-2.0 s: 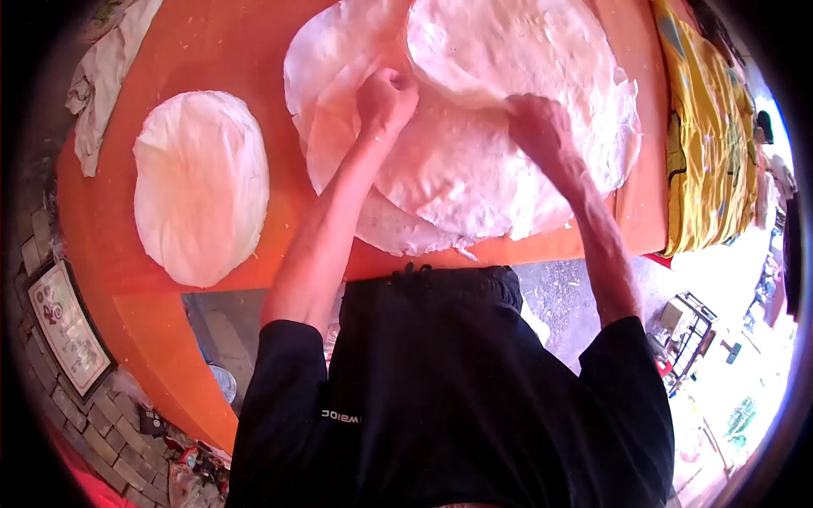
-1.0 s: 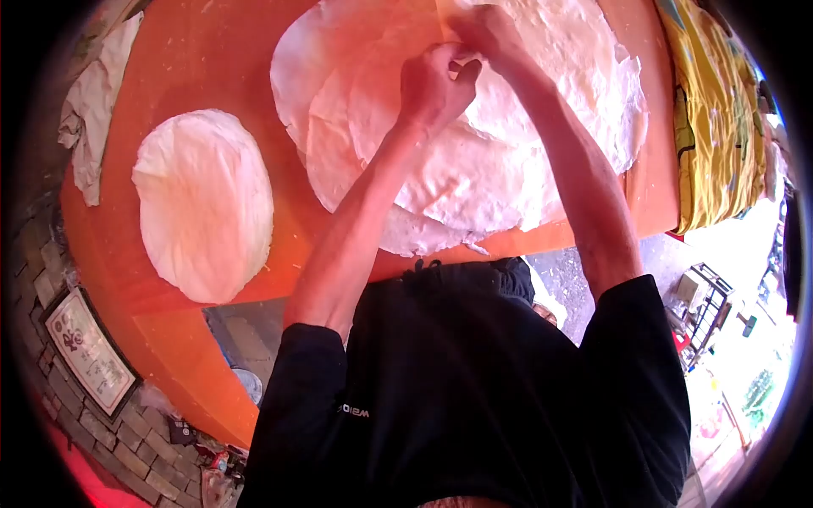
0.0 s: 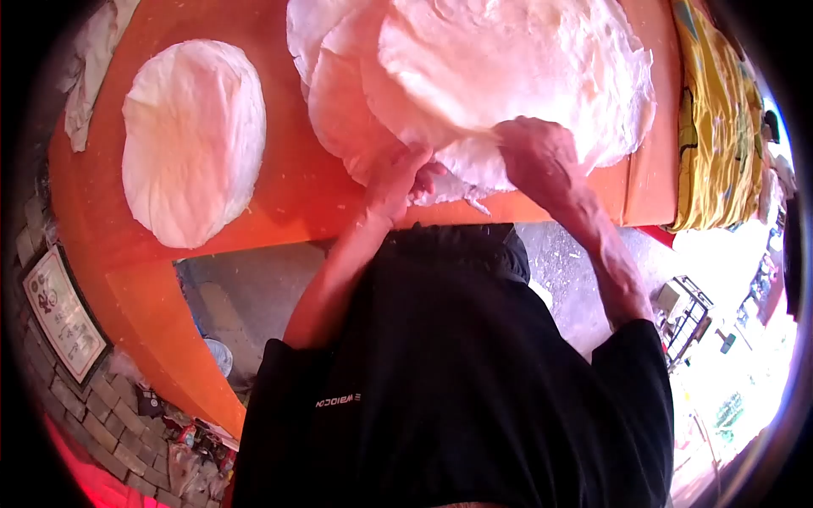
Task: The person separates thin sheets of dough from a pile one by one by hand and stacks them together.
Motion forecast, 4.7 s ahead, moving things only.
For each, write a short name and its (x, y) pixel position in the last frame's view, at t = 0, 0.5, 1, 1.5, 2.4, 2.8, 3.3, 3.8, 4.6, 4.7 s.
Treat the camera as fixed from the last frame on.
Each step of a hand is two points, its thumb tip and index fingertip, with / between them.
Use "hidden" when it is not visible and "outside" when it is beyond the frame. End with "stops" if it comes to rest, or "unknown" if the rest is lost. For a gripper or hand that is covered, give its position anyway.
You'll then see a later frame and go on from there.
thin round dough sheets: (483, 66) (460, 84) (549, 64) (603, 61) (525, 73) (529, 82) (444, 128) (385, 130) (391, 113) (383, 118)
left hand: (426, 150)/(432, 160) (423, 141)/(439, 139) (368, 176)/(371, 168) (453, 162)/(457, 163) (470, 165)/(478, 163) (364, 189)/(364, 180) (354, 188)/(383, 160) (265, 160)/(278, 141) (302, 154)/(298, 135) (277, 152)/(278, 128)
right hand: (507, 143)/(502, 138) (452, 166)/(456, 147) (584, 98)/(592, 76) (628, 102)/(621, 94) (572, 138)/(572, 134) (540, 147)/(537, 146) (423, 227)/(427, 219) (517, 64)/(505, 62) (525, 65)/(524, 47) (540, 12)/outside

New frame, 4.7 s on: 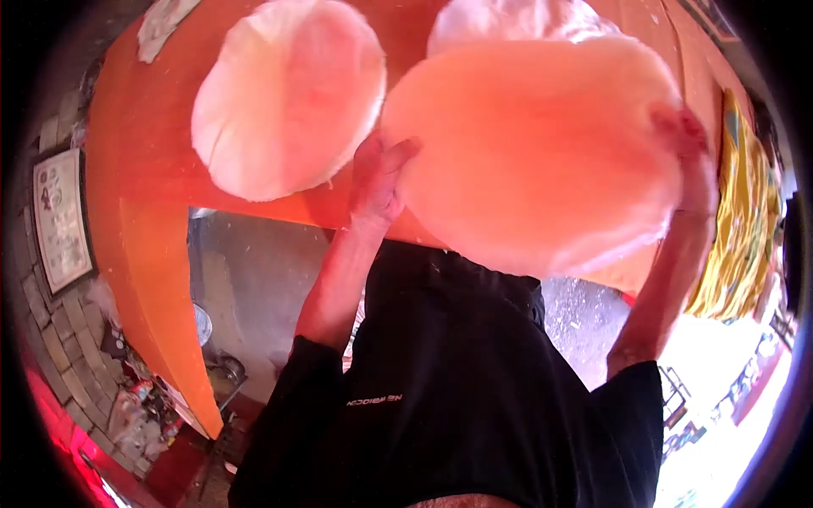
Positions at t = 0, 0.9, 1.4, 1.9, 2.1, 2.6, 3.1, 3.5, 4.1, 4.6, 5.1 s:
thin round dough sheets: (531, 152) (283, 110) (288, 96) stops
thin round dough sheets: hidden (595, 115) (595, 115) (612, 123) (624, 134) (659, 129) (606, 157) (598, 154) (589, 145) (567, 152) (579, 146)
left hand: (416, 140)/(415, 120) (201, 169)/(205, 164) (218, 119)/(195, 104) (247, 113)/(232, 95) (249, 102)/(233, 85) (497, 181)/(493, 163) (519, 168)/(523, 163) (530, 185)/(532, 176) (482, 166)/(496, 167) (500, 196)/(505, 187) (531, 206)/(540, 199)
right hand: (654, 119)/(649, 101) (361, 38)/(381, 31) (346, 65)/(379, 35) (559, 167)/(584, 143) (582, 178)/(596, 159) (697, 165)/(694, 151) (548, 231)/(565, 204) (551, 200)/(563, 184) (546, 202)/(542, 199) (531, 229)/(546, 205) (572, 210)/(572, 196)

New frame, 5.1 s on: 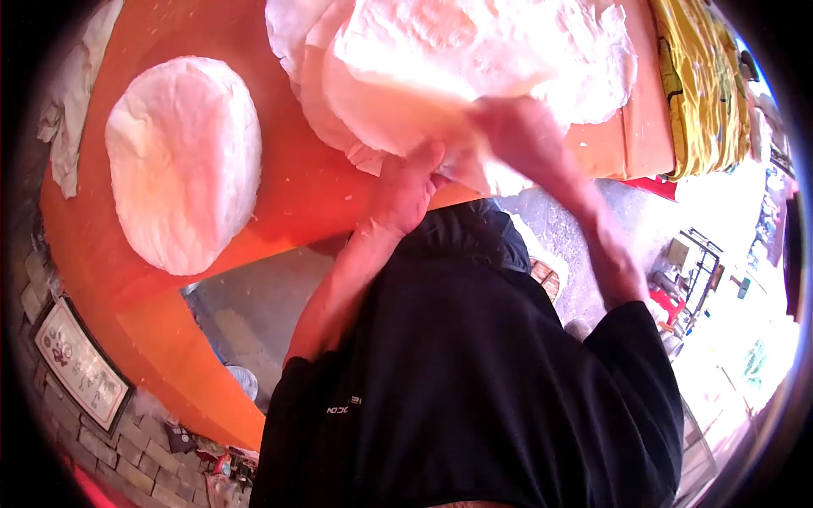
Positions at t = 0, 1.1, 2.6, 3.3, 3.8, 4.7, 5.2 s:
thin round dough sheets: (451, 51) (444, 89) (398, 81) (596, 14) (537, 12) (512, 39) (620, 4)
left hand: (435, 141)/(444, 129) (376, 158)/(415, 155) (351, 140)/(386, 128) (383, 132)/(394, 127) (459, 114)/(463, 110) (486, 90)/(496, 87) (388, 120)/(393, 117)
right hand: (488, 121)/(482, 107) (402, 178)/(409, 166) (427, 167)/(427, 147) outside (571, 11)/(576, 8) (506, 105)/(500, 72) (620, 13)/(616, 2)

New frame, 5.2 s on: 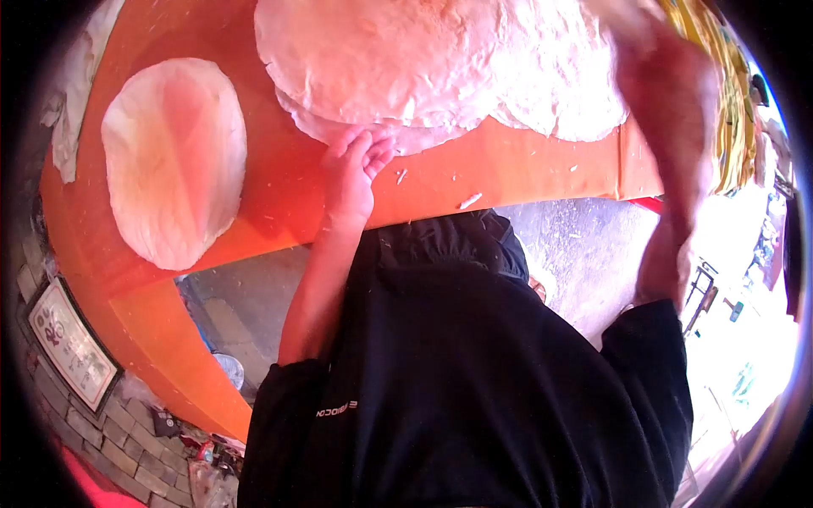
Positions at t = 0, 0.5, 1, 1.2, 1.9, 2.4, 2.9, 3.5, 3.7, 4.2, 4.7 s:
thin round dough sheets: (616, 15) outside (360, 33) (347, 34) (376, 1) (385, 6) (387, 32) outside outside (388, 54) (397, 53)
left hand: (366, 132)/(373, 128) (353, 107)/(357, 107) (332, 109)/(332, 114) (329, 105)/(329, 110) (328, 116)/(338, 108) (363, 117)/(368, 110) (377, 99)/(384, 99) (371, 101)/(386, 95) (361, 123)/(367, 118) (338, 115)/(356, 103) (399, 152)/(382, 136)
right hand: (614, 26)/(611, 14) outside (401, 76)/(392, 67) (392, 61)/(390, 55) (386, 7)/(402, 2) (456, 26)/(456, 24) (432, 77)/(425, 70) (451, 5)/(454, 1) outside (420, 129)/(412, 118) (321, 118)/(359, 90)

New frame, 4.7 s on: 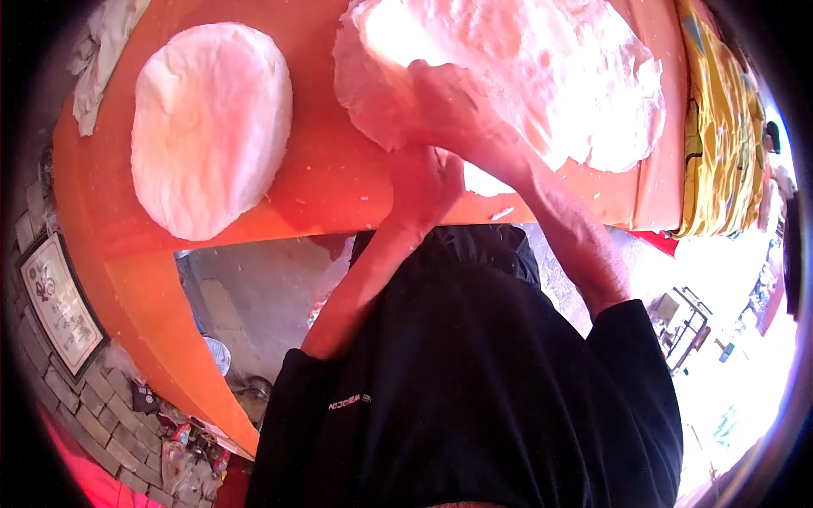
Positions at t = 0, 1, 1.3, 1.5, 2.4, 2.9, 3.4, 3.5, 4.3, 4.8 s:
thin round dough sheets: (470, 63) (433, 94) (431, 95) (448, 93) (202, 149) (189, 153) (200, 124) stops
left hand: (455, 155)/(440, 137) (344, 139)/(336, 125) (345, 140)/(336, 126) (309, 123)/(300, 102) (154, 215)/(156, 210) (171, 163)/(145, 148) (188, 157)/(164, 138) (187, 157)/(164, 139) (356, 147)/(341, 120) (476, 128)/(479, 126)
right hand: (391, 108)/(426, 90) (537, 76)/(532, 71) (542, 71)/(535, 62) (570, 9)/(562, 0) (243, 65)/(268, 38) (171, 95)/(162, 60) (196, 92)/(194, 55) (217, 81)/(219, 45) (559, 122)/(561, 94) (580, 125)/(586, 92)

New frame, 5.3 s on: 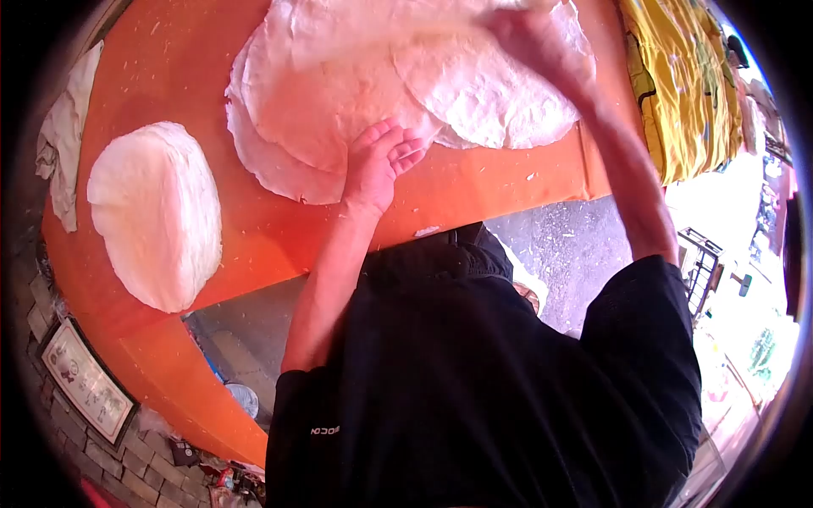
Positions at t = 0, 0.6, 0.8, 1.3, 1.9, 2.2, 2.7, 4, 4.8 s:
thin round dough sheets: (400, 36) (497, 57) (496, 67) (579, 26) (373, 67) (355, 75) (353, 85) (325, 113) (357, 38)
left hand: (393, 125)/(402, 124) (451, 126)/(452, 121) (465, 132)/(470, 128) (419, 150)/(423, 143) (327, 179)/(333, 171) (322, 173)/(334, 169) (321, 163)/(331, 149) (244, 196)/(279, 168) (323, 122)/(333, 119)
right hand: (499, 31)/(492, 20) (532, 116)/(526, 108) (521, 131)/(515, 116) (603, 46)/(596, 35) (411, 112)/(406, 111) (366, 137)/(367, 132) (358, 145)/(353, 134) (339, 184)/(327, 164) (394, 10)/(408, 9)

